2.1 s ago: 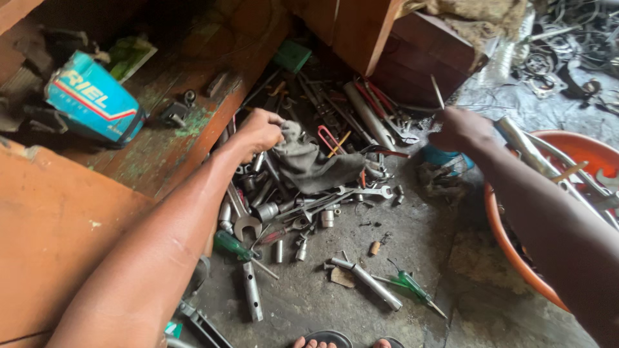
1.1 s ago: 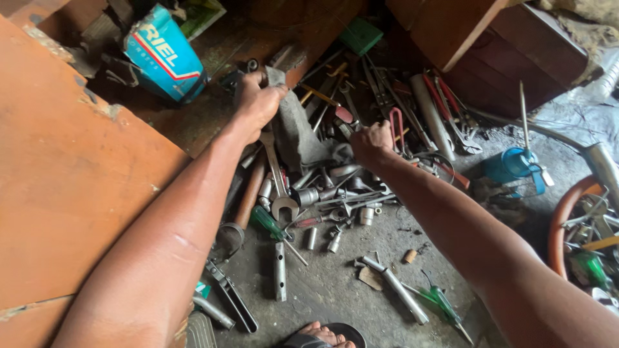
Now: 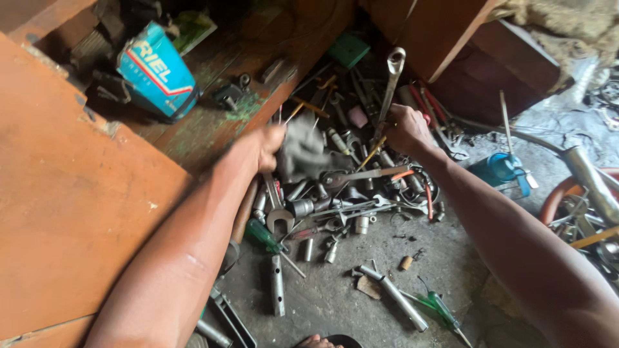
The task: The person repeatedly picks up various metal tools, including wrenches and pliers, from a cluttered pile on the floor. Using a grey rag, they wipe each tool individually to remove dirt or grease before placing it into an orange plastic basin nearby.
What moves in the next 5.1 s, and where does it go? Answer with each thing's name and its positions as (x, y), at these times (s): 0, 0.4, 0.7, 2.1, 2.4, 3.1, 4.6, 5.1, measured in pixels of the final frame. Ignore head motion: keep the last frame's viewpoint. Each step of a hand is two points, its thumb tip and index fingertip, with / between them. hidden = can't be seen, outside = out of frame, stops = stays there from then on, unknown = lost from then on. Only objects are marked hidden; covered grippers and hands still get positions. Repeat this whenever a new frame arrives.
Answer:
grey rag: (302, 150) (298, 189) (307, 165) (357, 187) (351, 187) (371, 134) (429, 167) (436, 203)
long double-ended ring spanner: (389, 95) (424, 67) (476, 43) (449, 161) (458, 159) (477, 152) (527, 141) (506, 140)
left hand: (299, 140)/(300, 148) (285, 182)/(283, 180) (295, 141)/(308, 145) (340, 133)/(365, 129) (351, 204)/(338, 170) (360, 109)/(382, 130) (431, 109)/(434, 121) (487, 182)/(517, 180)
right hand: (382, 125)/(381, 121) (412, 100)/(418, 99) (454, 76)/(457, 65) (450, 182)/(439, 173) (463, 179)/(452, 171) (480, 173)/(477, 158) (522, 153)/(509, 151) (509, 152)/(494, 147)

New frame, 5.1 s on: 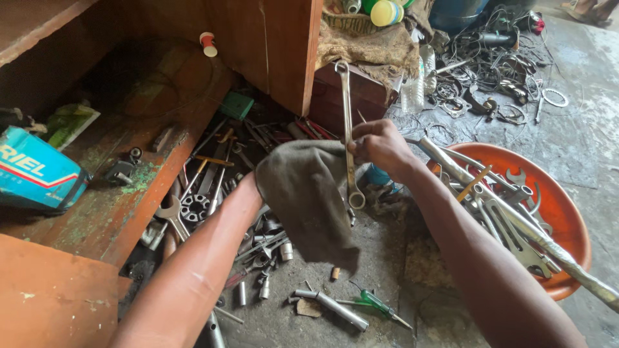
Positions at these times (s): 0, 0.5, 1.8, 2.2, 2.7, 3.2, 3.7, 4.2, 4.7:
grey rag: (309, 198) (297, 160) (296, 165) (294, 169) (301, 172) (292, 166) (278, 164) (283, 170) (294, 162)
long double-ended ring spanner: (349, 135) (319, 183) (291, 208) (293, 211) (305, 214) (305, 202) (289, 195) (301, 196) (306, 190)
left hand: (320, 168)/(344, 160) (289, 141)/(303, 146) (268, 141)/(286, 149) (274, 144)/(294, 153) (296, 147)/(302, 158) (298, 142)/(296, 151) (270, 132)/(274, 143) (276, 141)/(283, 144) (301, 139)/(309, 156)
right hand: (353, 143)/(345, 143) (328, 192)/(319, 185) (352, 141)/(346, 140) (343, 146)/(346, 142) (347, 165)/(334, 166) (324, 173)/(318, 173) (306, 190)/(307, 181) (303, 207)/(313, 204) (300, 198)/(306, 192)

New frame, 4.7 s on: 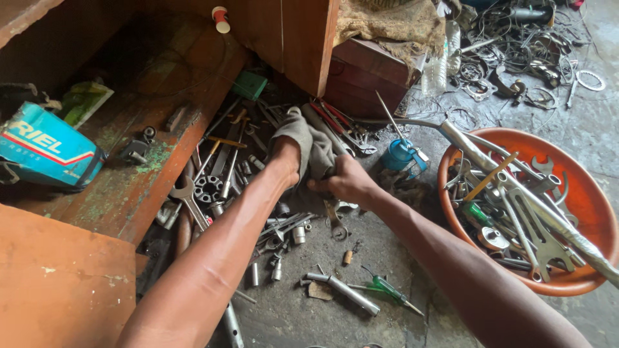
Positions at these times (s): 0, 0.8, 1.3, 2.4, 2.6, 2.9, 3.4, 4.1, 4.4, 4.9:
grey rag: (308, 150) (309, 156) (307, 169) (320, 195) (325, 193) (321, 192) (305, 194) (289, 185) (290, 172) (297, 172)
long double-ended ring spanner: (319, 179) (322, 177) (309, 164) (356, 148) (363, 140) (365, 137) (362, 157) (350, 152) (349, 132) (352, 140)
left hand: (316, 125)/(323, 144) (318, 136)/(316, 148) (312, 148)/(316, 155) (331, 199)/(333, 190) (332, 187)/(336, 182) (322, 183)/(326, 175) (312, 183)/(314, 178) (299, 187)/(303, 191) (294, 144)/(303, 157) (305, 171)/(316, 169)
right hand: (313, 187)/(319, 181) (312, 186)/(323, 178) (330, 189)/(334, 178) (380, 112)/(375, 119) (390, 101)/(385, 109) (397, 97)/(388, 109) (399, 123)/(391, 132) (374, 127)/(372, 126) (382, 108)/(381, 107) (377, 117)/(379, 116)

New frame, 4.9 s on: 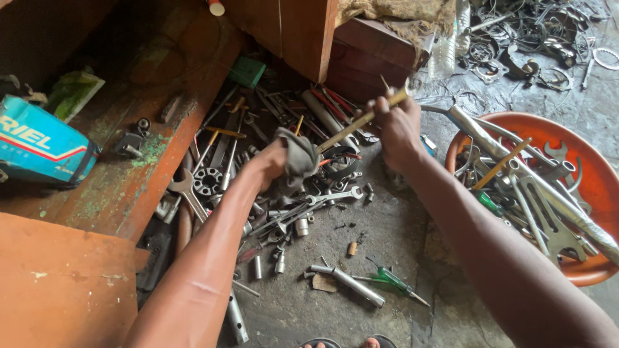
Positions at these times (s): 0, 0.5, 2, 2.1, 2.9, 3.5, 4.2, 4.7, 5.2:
grey rag: (296, 160) (288, 160) (316, 164) (328, 167) (298, 156) (302, 153) (312, 167) (339, 183) (346, 181)
long double-ended ring spanner: (353, 126) (350, 127) (358, 107) (355, 107) (346, 140) (371, 98) (391, 115) (393, 123) (379, 130)
left hand: (304, 159)/(315, 157) (303, 144)/(306, 152) (320, 146)/(324, 169) (329, 149)/(336, 167) (308, 131)/(321, 143) (319, 129)/(324, 140) (311, 131)/(324, 147) (350, 174)/(358, 163) (367, 175)/(359, 181)
right hand: (380, 101)/(382, 100) (376, 109)/(379, 107) (362, 70)/(367, 78) (349, 67)/(354, 76) (380, 119)/(366, 129) (404, 40)/(401, 50) (426, 58)/(411, 57) (430, 72)/(420, 70) (419, 78)/(398, 87)

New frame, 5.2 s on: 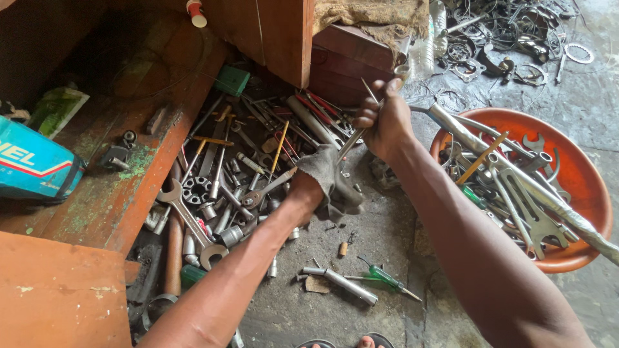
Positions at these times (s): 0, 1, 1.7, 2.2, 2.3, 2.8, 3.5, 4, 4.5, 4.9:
grey rag: (331, 182) (299, 166) (257, 166) (257, 173) (250, 169) (239, 159) (251, 165) (267, 177) (249, 158) (247, 166)
long double-ended ring spanner: (361, 130) (283, 140) (291, 178) (318, 169) (322, 160) (322, 155) (302, 160) (298, 139) (301, 140) (278, 153)
left hand: (350, 175)/(343, 181) (297, 162)/(306, 163) (248, 142)/(257, 140) (241, 147)/(261, 153) (225, 142)/(255, 145) (224, 142)/(243, 135) (236, 134)/(230, 131) (243, 151)/(237, 138) (230, 121)/(238, 129) (211, 133)/(212, 141)
right hand: (397, 79)/(377, 89) (307, 186)/(315, 169) (314, 198)/(323, 205) (352, 185)/(350, 182) (361, 178)/(358, 174) (363, 172)/(364, 162) (338, 170)/(335, 169) (316, 130)/(315, 126) (325, 141)/(321, 134) (293, 150)/(296, 148)

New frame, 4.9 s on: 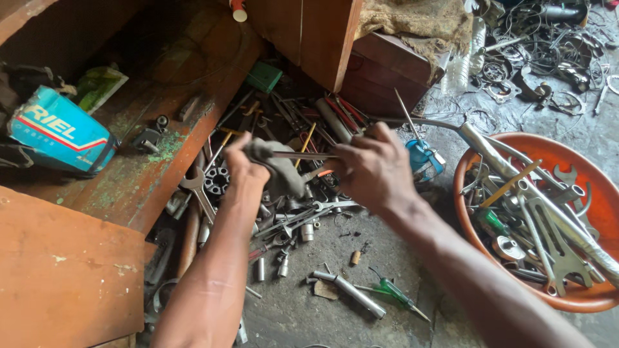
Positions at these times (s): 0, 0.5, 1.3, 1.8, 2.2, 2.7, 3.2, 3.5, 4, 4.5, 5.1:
grey rag: (276, 164) (280, 166) (238, 178) (265, 164) (297, 164) (275, 172) (270, 150) (292, 181) (317, 182) (310, 167) (308, 170)
long double-ended ring spanner: (314, 157) (339, 149) (458, 119) (558, 194) (553, 209) stops
small open-ended wrench: (336, 205) (336, 205) (336, 205) (336, 205) (336, 205) (346, 204) (356, 215) (359, 208) (352, 185) (324, 190) (341, 182)
left hand: (245, 128)/(245, 136) (265, 131)/(268, 139) (210, 147)/(236, 149) (267, 123)/(280, 130) (318, 128)/(322, 134) (273, 136)/(282, 140) (247, 135)/(261, 139) (280, 146)/(292, 155) (326, 159)/(333, 170) (300, 152)/(312, 149) (298, 174)/(306, 176)
right hand: (331, 156)/(334, 154) (353, 153)/(359, 143) (486, 128)/(490, 122) (580, 217)/(598, 204) (461, 188)/(456, 180) (369, 212)/(361, 200) (370, 228)/(372, 221) (380, 206)/(376, 211) (361, 177)/(351, 178) (316, 188)/(318, 198) (356, 190)/(355, 200)

